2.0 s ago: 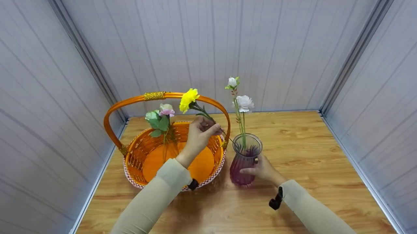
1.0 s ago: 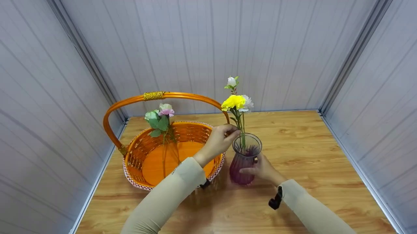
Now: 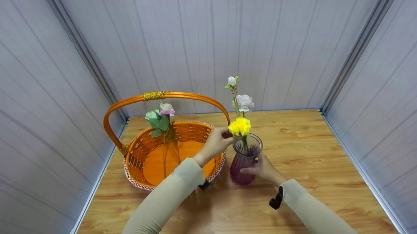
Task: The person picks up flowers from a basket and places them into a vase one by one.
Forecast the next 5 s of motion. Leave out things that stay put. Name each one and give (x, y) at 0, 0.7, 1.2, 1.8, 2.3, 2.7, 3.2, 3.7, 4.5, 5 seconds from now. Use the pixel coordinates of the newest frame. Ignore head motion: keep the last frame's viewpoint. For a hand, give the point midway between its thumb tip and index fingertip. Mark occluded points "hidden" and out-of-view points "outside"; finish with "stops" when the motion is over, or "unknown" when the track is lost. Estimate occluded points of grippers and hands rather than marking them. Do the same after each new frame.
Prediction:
yellow carnation: (240, 127) (243, 136) stops
cream-white rose: (166, 107) (166, 107) (166, 107) (166, 107) (166, 107) (166, 107) (166, 107) (166, 107) (163, 103) (158, 93)
left hand: (238, 135) (214, 136) (194, 130) (178, 127) (170, 125) (166, 127) (164, 133) (162, 137) (163, 134) (167, 128)

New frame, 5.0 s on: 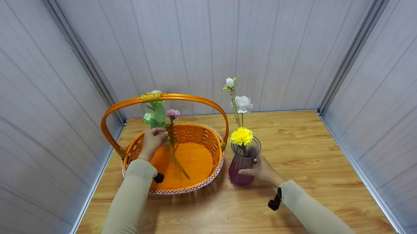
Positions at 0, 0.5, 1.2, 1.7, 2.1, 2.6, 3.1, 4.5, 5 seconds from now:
cream-white rose: (156, 95) (154, 95) (142, 116) (136, 119) (132, 124) (138, 108) (147, 81) (232, 71) (260, 67)
left hand: (165, 130) (172, 128) (185, 130) (186, 134) (189, 139) (191, 140) (197, 129) (239, 130) (253, 125)

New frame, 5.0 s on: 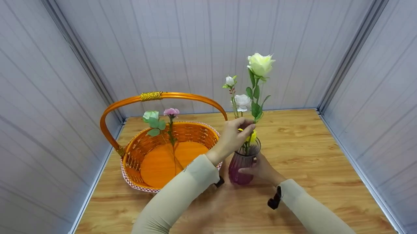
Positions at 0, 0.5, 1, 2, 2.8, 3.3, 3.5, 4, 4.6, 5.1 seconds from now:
cream-white rose: (260, 66) (257, 77) (259, 90) (264, 100) stops
left hand: (253, 124) (252, 130) (251, 140) (248, 142) (216, 139) (200, 140) (195, 140) (182, 135) (172, 130) (168, 132)

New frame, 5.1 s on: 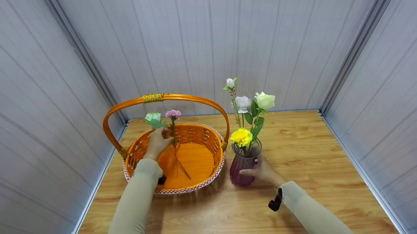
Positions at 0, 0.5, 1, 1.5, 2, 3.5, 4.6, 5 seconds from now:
light green rose: (153, 118) (153, 118) (153, 117) (153, 117) (156, 110) (147, 108) (142, 123) (138, 120)
left hand: (169, 134) (167, 140) (167, 142) (167, 143) (167, 140) (173, 134) (190, 138) (188, 138)

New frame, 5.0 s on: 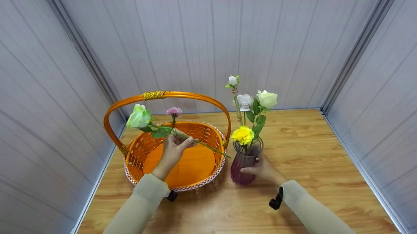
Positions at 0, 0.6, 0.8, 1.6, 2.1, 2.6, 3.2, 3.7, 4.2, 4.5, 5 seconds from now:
light green rose: (139, 117) (132, 111) (131, 106) (162, 92) (200, 84) (242, 85) (266, 91) (271, 99) (272, 109) (286, 124) (286, 124)
left hand: (189, 136) (189, 132) (188, 129) (211, 125) (227, 128) (245, 130) (250, 134) (251, 138) (251, 141) (248, 141) (239, 140)

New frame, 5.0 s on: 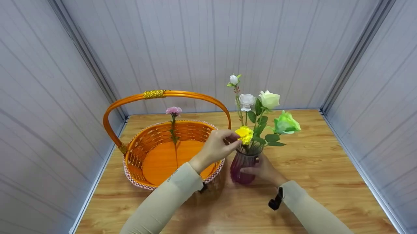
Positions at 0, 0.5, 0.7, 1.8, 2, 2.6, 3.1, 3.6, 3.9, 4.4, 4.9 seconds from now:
pink carnation: (174, 111) (174, 111) (174, 111) (174, 111) (174, 111) (174, 111) (174, 111) (175, 110) (176, 110) (177, 106) (180, 99)
left hand: (239, 140) (220, 137) (212, 135) (179, 124) (177, 124) (174, 133) (172, 140) (177, 148) (176, 149) (176, 142) (178, 138)

